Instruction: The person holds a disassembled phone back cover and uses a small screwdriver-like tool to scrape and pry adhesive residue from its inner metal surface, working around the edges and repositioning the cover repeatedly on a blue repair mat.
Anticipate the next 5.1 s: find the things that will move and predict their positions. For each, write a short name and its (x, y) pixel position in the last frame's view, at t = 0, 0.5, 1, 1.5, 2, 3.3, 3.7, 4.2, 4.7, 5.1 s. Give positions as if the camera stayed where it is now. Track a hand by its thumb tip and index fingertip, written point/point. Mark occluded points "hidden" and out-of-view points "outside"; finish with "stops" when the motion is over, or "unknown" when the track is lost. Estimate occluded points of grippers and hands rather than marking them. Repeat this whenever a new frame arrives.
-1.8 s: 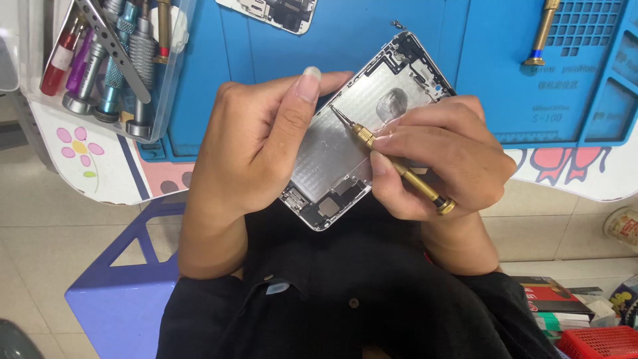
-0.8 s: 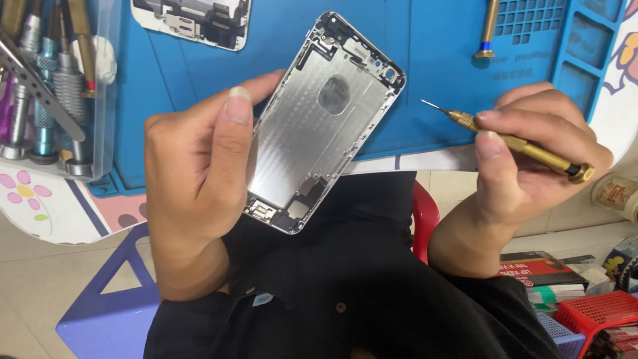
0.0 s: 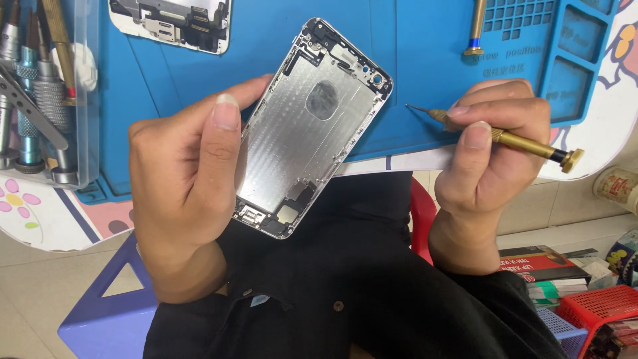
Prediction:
smooth silver phone back cover: (305, 130) (303, 130) (304, 130) (292, 138) (292, 131) (294, 136) (284, 125) (278, 131) (276, 131) (273, 136)
gold precision screwdriver with black band: (500, 137) (494, 135) (495, 136) (356, 191) (345, 173) (335, 170) (319, 157) (311, 164) (312, 162) (309, 168)
left hand: (229, 100)/(262, 84) (230, 101)/(265, 86) (230, 99)/(264, 85) (182, 114)/(268, 79) (229, 122)/(266, 81) (221, 111)/(270, 76) (188, 110)/(251, 67) (176, 117)/(247, 77) (173, 117)/(246, 69) (171, 120)/(250, 69)
right hand: (475, 124)/(469, 118) (468, 119)/(463, 111) (466, 121)/(461, 112) (332, 174)/(343, 164) (319, 157)/(321, 148) (314, 159)/(320, 157) (305, 145)/(299, 136) (300, 155)/(298, 125) (307, 140)/(309, 121) (304, 150)/(295, 140)

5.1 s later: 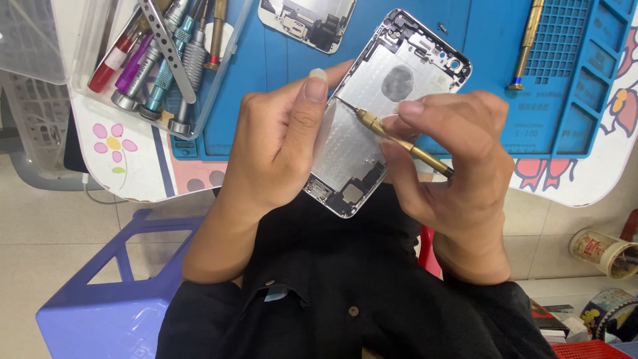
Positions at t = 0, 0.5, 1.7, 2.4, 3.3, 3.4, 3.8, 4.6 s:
smooth silver phone back cover: (376, 112) (376, 110) (372, 110) (381, 134) (431, 182) (432, 174) (452, 138) (458, 133)
gold precision screwdriver with black band: (402, 141) (401, 140) (395, 139) (504, 145) (506, 165) (508, 156) (518, 129) (540, 123)
left hand: (317, 80)/(357, 61) (318, 77)/(354, 64) (314, 78)/(352, 60) (325, 91)/(360, 76) (447, 132)/(433, 139) (453, 121)/(427, 134) (440, 141)/(434, 83) (414, 171)/(439, 86)
right hand: (386, 133)/(414, 107) (392, 134)/(413, 109) (375, 137)/(410, 114) (514, 154)/(530, 118) (429, 227)/(490, 117) (430, 214)/(485, 117) (436, 184)/(502, 91) (456, 182)/(523, 84)

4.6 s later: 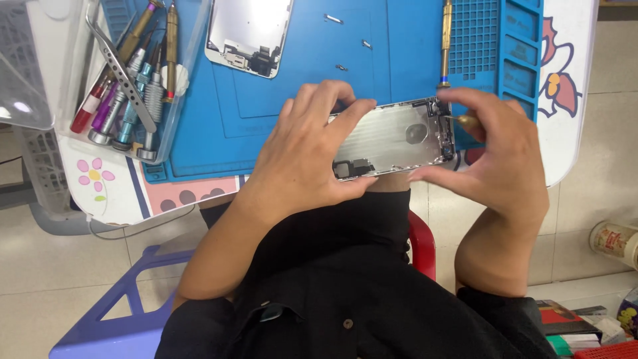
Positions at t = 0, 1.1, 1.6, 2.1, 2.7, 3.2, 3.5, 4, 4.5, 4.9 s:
smooth silver phone back cover: (387, 140) (390, 164) stops
ribbed silver phone back cover: hidden outside outside (606, 76) outside outside (372, 332) (379, 333) (368, 331) (364, 331)
gold precision screwdriver with black band: (471, 123) outside outside (511, 104) (456, 309) (532, 332) outside outside (366, 349) (365, 355)
left hand: (368, 179)/(370, 103) (381, 188)/(384, 123) (375, 201)/(383, 137) (329, 179)/(332, 145) (336, 295)/(379, 310) (296, 317)/(393, 310) (325, 287)/(396, 281) (338, 281)/(397, 282) (325, 280)/(392, 280) (318, 286)/(381, 284)
right hand: (412, 185)/(448, 91) (472, 16)/outside (483, 27)/outside (537, 116)/outside outside/(434, 326) outside/(498, 301) outside outside (368, 345)/(371, 355) (366, 351)/outside

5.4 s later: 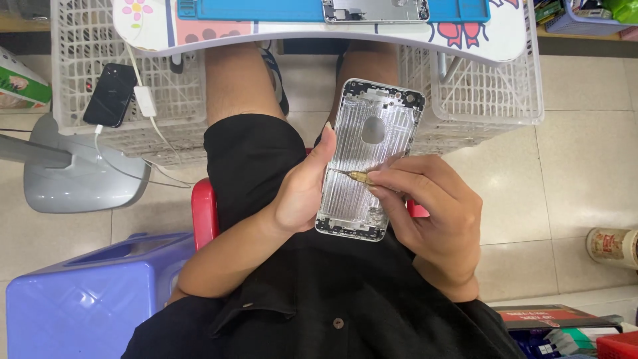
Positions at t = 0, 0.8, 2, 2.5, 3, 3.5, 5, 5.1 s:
ribbed silver phone back cover: (368, 160) (365, 146) (361, 156) (358, 132) (359, 126) stops
gold precision screwdriver with black band: (371, 179) (369, 160) (367, 176) (371, 147) (365, 143) (371, 144) stops
left hand: (325, 130)/(379, 138) (323, 114)/(379, 118) (317, 127)/(363, 126) (316, 110)/(364, 114) (316, 107)/(361, 108) (310, 106)/(360, 103) stops
right hand: (372, 186)/(376, 172) (368, 165)/(372, 149) (363, 180)/(368, 168) (363, 152)/(365, 134) (361, 149)/(366, 134) (361, 153)/(366, 123) stops

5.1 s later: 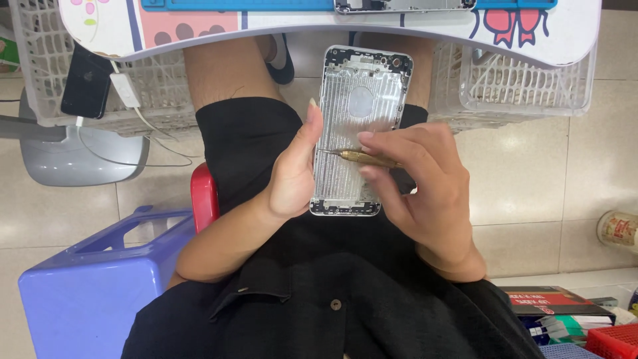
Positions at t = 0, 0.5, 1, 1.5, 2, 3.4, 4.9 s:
gold precision screwdriver with black band: (376, 160) (375, 160) (379, 158) (399, 158) (411, 152) (434, 163) (518, 25)
left hand: (308, 107)/(366, 103) (309, 106)/(363, 110) (311, 105)/(366, 102) (311, 107)/(367, 105) (317, 101)/(382, 108) (338, 104)/(389, 112) unknown
right hand: (360, 166)/(368, 138) (360, 163)/(369, 140) (363, 164)/(376, 142) (385, 161)/(396, 136) (406, 140)/(418, 115) (424, 168)/(440, 115) (506, 21)/(521, 8)

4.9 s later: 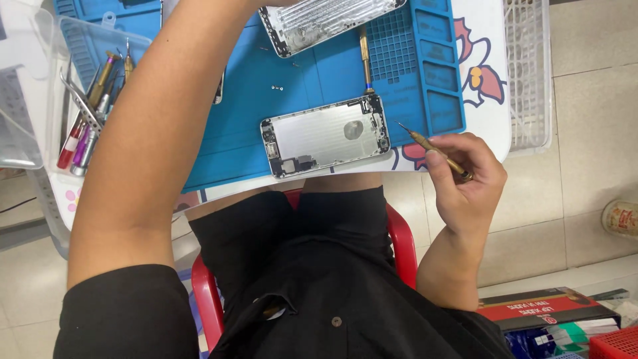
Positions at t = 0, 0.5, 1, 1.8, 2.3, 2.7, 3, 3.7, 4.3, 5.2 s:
gold precision screwdriver with black band: (439, 154) (440, 146) (441, 145) (393, 107) (395, 109) (395, 109) (406, 124) (403, 141) (405, 123) (404, 124)
right hand: (429, 150)/(439, 139) (431, 140)/(434, 132) (430, 136)/(431, 126) (386, 104)/(385, 92) (387, 104)/(386, 93) (388, 105)/(387, 97) (396, 120)/(397, 111) (399, 134)/(398, 134) (400, 126)/(395, 117) (398, 130)/(394, 118)

